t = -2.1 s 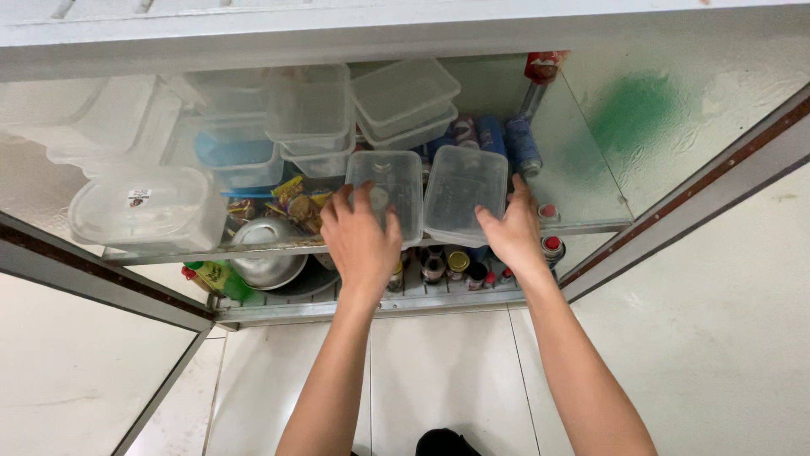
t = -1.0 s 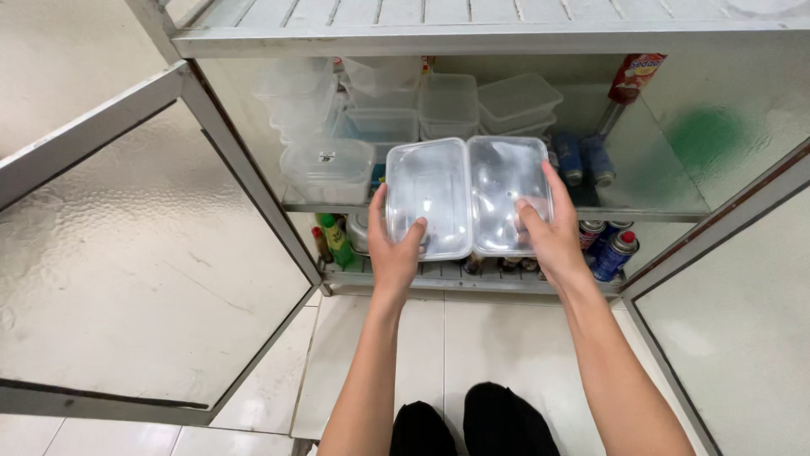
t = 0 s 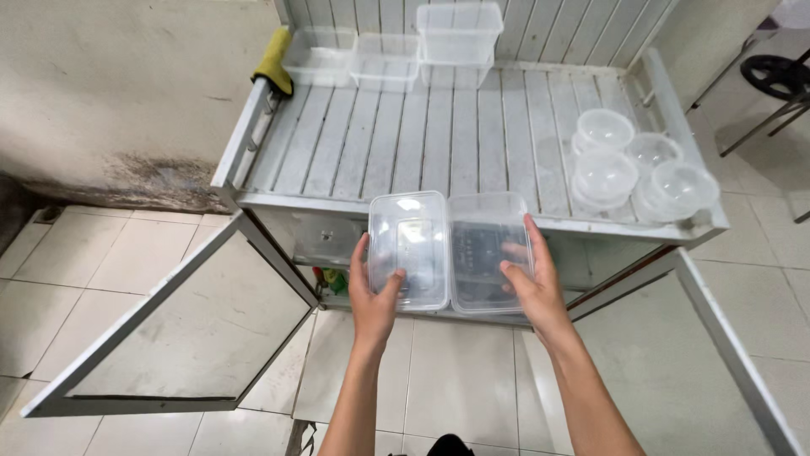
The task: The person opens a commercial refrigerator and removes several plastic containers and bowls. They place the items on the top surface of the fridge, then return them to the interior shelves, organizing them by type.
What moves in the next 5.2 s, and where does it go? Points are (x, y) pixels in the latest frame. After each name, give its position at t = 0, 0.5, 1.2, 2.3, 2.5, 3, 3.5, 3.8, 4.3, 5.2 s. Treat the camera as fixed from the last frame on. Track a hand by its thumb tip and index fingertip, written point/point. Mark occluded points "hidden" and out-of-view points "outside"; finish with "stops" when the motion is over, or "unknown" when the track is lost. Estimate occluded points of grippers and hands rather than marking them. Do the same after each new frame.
clear rectangular lidded container: (409, 251) (389, 163) (369, 95) (367, 52) (371, 53) (365, 38) (365, 38) (365, 38) (365, 38) hidden
clear rectangular plastic container: (489, 251) (462, 182) (375, 113) (370, 69) (371, 69) (365, 60) (365, 60) (365, 60) (365, 60) hidden
left hand: (401, 273)/(366, 236) (373, 168)/(325, 122) (347, 87)/(314, 59) (380, 52)/(334, 51) (385, 45)/(347, 57) (370, 59)/(365, 60) (309, 91)/(309, 89) (277, 132)/(278, 127) (298, 229)/(311, 225) (393, 295)/(393, 287)
right hand: (507, 265)/(528, 219) (489, 174)/(508, 136) (413, 67)/(411, 71) (395, 60)/(420, 51) (396, 67)/(413, 60) (409, 53)/(420, 49) (381, 72)/(371, 73) (354, 95)/(345, 98) (399, 198)/(390, 198) (410, 289)/(407, 285)

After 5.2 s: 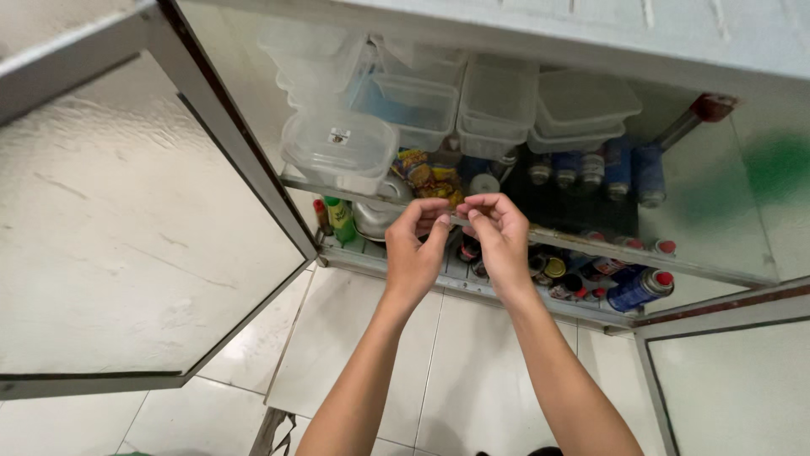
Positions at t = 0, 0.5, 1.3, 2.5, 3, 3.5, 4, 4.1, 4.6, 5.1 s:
shallow clear lidded container: (499, 96) (499, 96) (499, 96) (499, 113) (494, 124) (504, 117) (553, 137) (570, 151) (590, 180) (565, 198)
deep clear lidded container: (492, 137) (492, 137) (492, 137) (492, 137) (492, 137) (494, 172) (499, 158) (500, 154) (502, 158) (495, 167)
left hand: (446, 215)/(446, 202) (459, 231)/(460, 216) (479, 167)/(465, 117) (474, 177)/(476, 142) (465, 177)/(441, 138) (481, 177)/(453, 134) (497, 186)/(475, 143) (499, 187)/(479, 145) (499, 196)/(495, 161) (479, 205)/(487, 195)
right hand: (473, 210)/(468, 203) (514, 214)/(520, 201) (503, 163)/(545, 126) (511, 168)/(559, 132) (498, 167)/(534, 133) (521, 163)/(535, 144) (570, 191)/(589, 176) (587, 204)/(605, 189) (613, 229)/(625, 218) (578, 240)/(606, 223)

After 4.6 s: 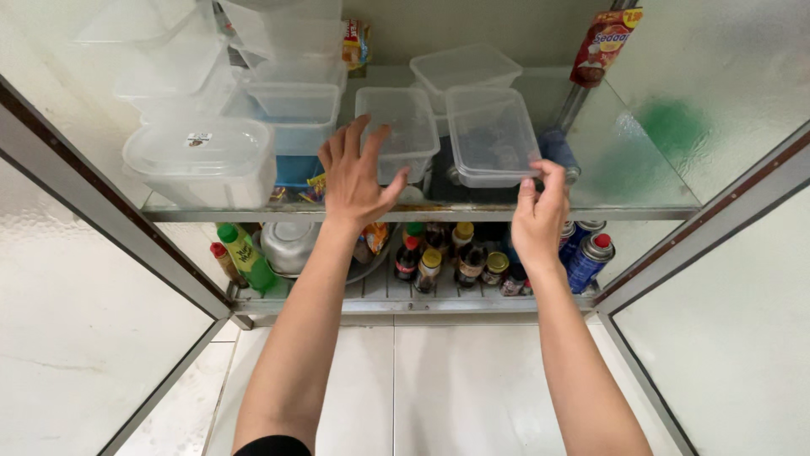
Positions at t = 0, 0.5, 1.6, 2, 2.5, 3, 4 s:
shallow clear lidded container: (491, 136) (472, 160) (469, 162) (451, 166) (448, 172) (450, 168) (426, 201)
deep clear lidded container: (396, 132) (392, 147) (385, 160) (363, 164) (341, 169) (336, 173) (412, 165)
left hand: (402, 171)/(384, 128) (381, 183)/(386, 168) (407, 200)/(398, 176) (416, 197)/(376, 181) (378, 196)/(371, 180) (368, 193)/(344, 177) (384, 184)/(335, 143)
right hand: (528, 178)/(536, 162) (497, 198)/(517, 169) (442, 192)/(453, 197) (465, 194)/(473, 190) (496, 179)/(483, 171) (470, 195)/(469, 183) (465, 199)/(486, 142)

